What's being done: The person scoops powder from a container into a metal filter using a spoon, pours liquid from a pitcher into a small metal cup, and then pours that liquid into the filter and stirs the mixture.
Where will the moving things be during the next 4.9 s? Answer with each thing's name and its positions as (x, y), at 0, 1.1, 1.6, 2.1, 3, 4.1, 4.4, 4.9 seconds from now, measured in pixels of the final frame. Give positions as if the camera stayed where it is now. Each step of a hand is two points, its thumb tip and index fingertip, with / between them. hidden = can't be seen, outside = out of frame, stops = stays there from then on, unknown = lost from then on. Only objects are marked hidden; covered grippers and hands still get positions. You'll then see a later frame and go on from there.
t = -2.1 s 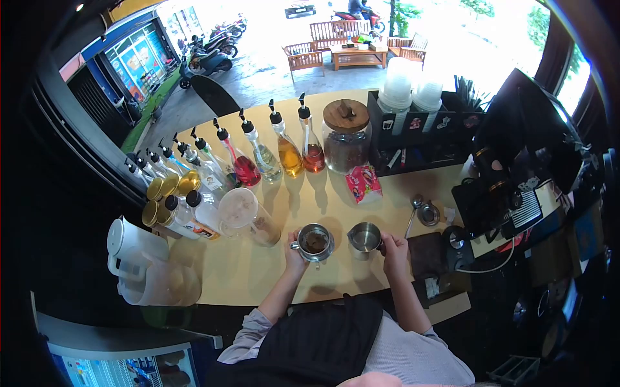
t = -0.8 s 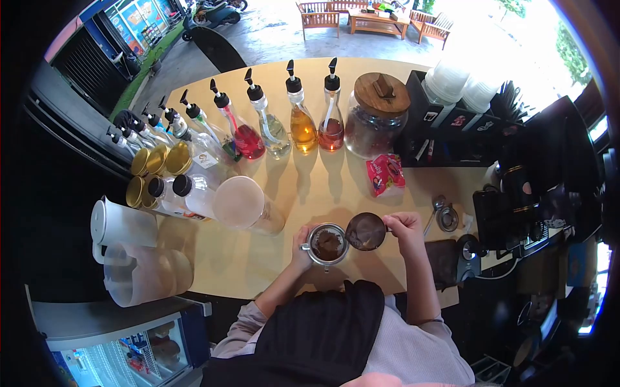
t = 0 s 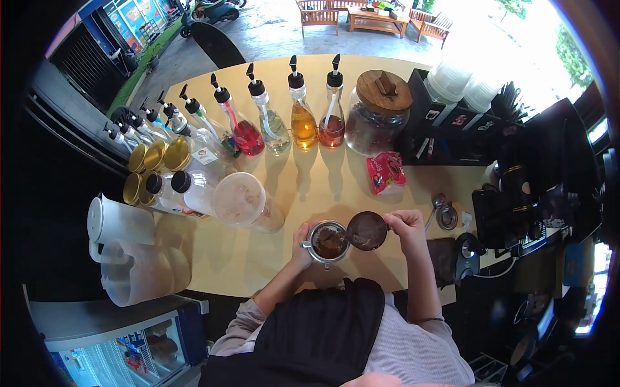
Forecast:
right hand: (385, 213)/(402, 229) (386, 214)/(388, 227) (385, 215)/(388, 228) (386, 209)/(389, 223) (381, 207)/(383, 218) stops

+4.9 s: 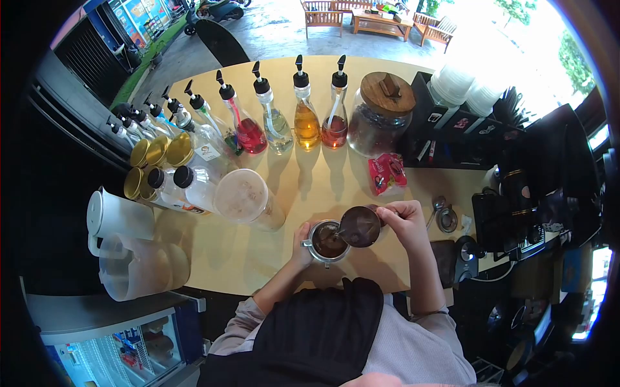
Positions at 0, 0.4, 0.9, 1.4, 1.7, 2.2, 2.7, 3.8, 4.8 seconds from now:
small steel pitcher: (360, 226) (362, 230) (364, 228) (359, 220) (363, 219) (369, 227) (361, 228) (372, 221) (369, 224)
right hand: (379, 206)/(384, 223) (380, 210)/(386, 226) (382, 209)/(385, 223) (378, 201)/(382, 216) (380, 200)/(386, 215) (386, 209)/(390, 223) (378, 209)/(388, 224) (392, 212)/(389, 220) (432, 223)/(438, 221)

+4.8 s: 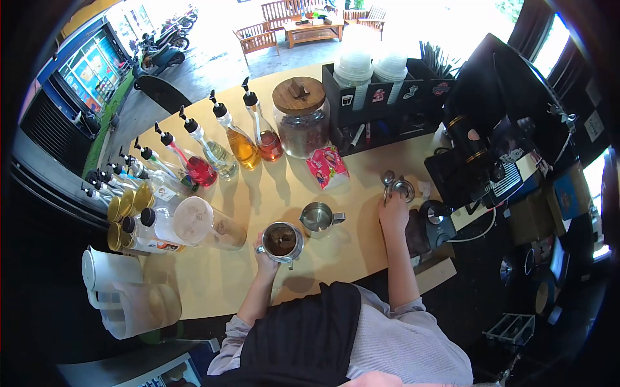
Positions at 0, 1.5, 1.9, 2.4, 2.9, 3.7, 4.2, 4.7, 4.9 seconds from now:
metal spoon: (387, 192) (279, 214) (285, 232) stops
right hand: (384, 198)/(391, 195) (300, 225)/(297, 216) (301, 244)/(292, 235) (296, 244)/(290, 236) stops

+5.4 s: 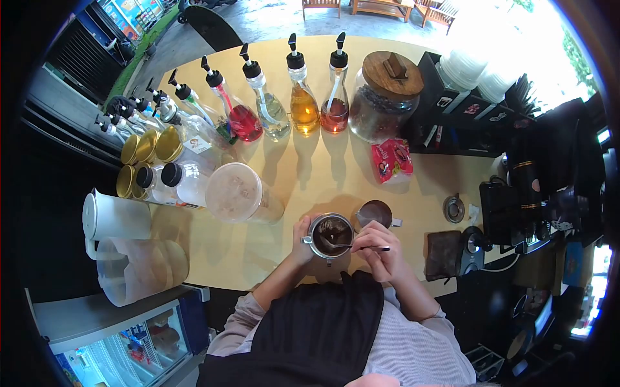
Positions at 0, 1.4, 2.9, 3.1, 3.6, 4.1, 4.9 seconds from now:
metal spoon: (355, 247) (353, 249) (351, 248) (352, 253) (342, 256) (351, 251) (360, 242)
right hand: (360, 246)/(358, 243) (358, 241)/(356, 241) (344, 260)/(353, 252) (343, 266)/(352, 258) (336, 269)/(344, 260) (344, 263)/(351, 254) (356, 249)/(357, 232)

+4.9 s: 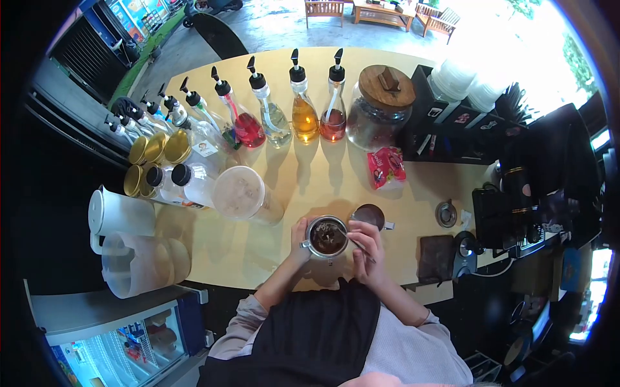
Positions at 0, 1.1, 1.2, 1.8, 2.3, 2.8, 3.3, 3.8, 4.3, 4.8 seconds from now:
metal spoon: (353, 241) (320, 261) (318, 263) (332, 253) (334, 254) (322, 234) (310, 239) (316, 233) (318, 230) (333, 245)
left hand: (301, 215)/(322, 216) (288, 217)/(313, 219) stops
right hand: (349, 247)/(350, 231) (314, 261)/(317, 255) (312, 264)/(315, 257) (330, 255)/(331, 250) (336, 251)/(337, 250) (325, 232)/(328, 228) (309, 237)/(311, 231) (317, 236)/(322, 232) (313, 232)/(324, 223) (331, 249)/(336, 242)

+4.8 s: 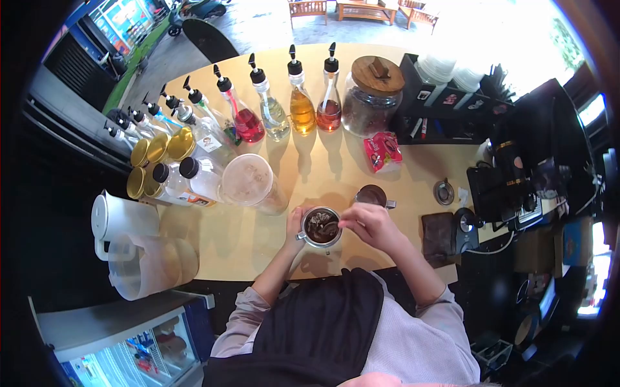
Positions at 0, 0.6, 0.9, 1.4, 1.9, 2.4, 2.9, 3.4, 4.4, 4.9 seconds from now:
metal spoon: (342, 222) (347, 251) (350, 236) (352, 236) (347, 239) (355, 220) (360, 222) (354, 242) (350, 217) (348, 226)
right hand: (341, 225)/(344, 218) (342, 260)/(345, 249) (346, 245)/(348, 236) (352, 242)/(353, 233) (344, 246)/(347, 239) (355, 229)/(358, 219) (356, 229)/(360, 218) (349, 252)/(355, 243) (348, 220)/(350, 212) (347, 225)/(351, 219)

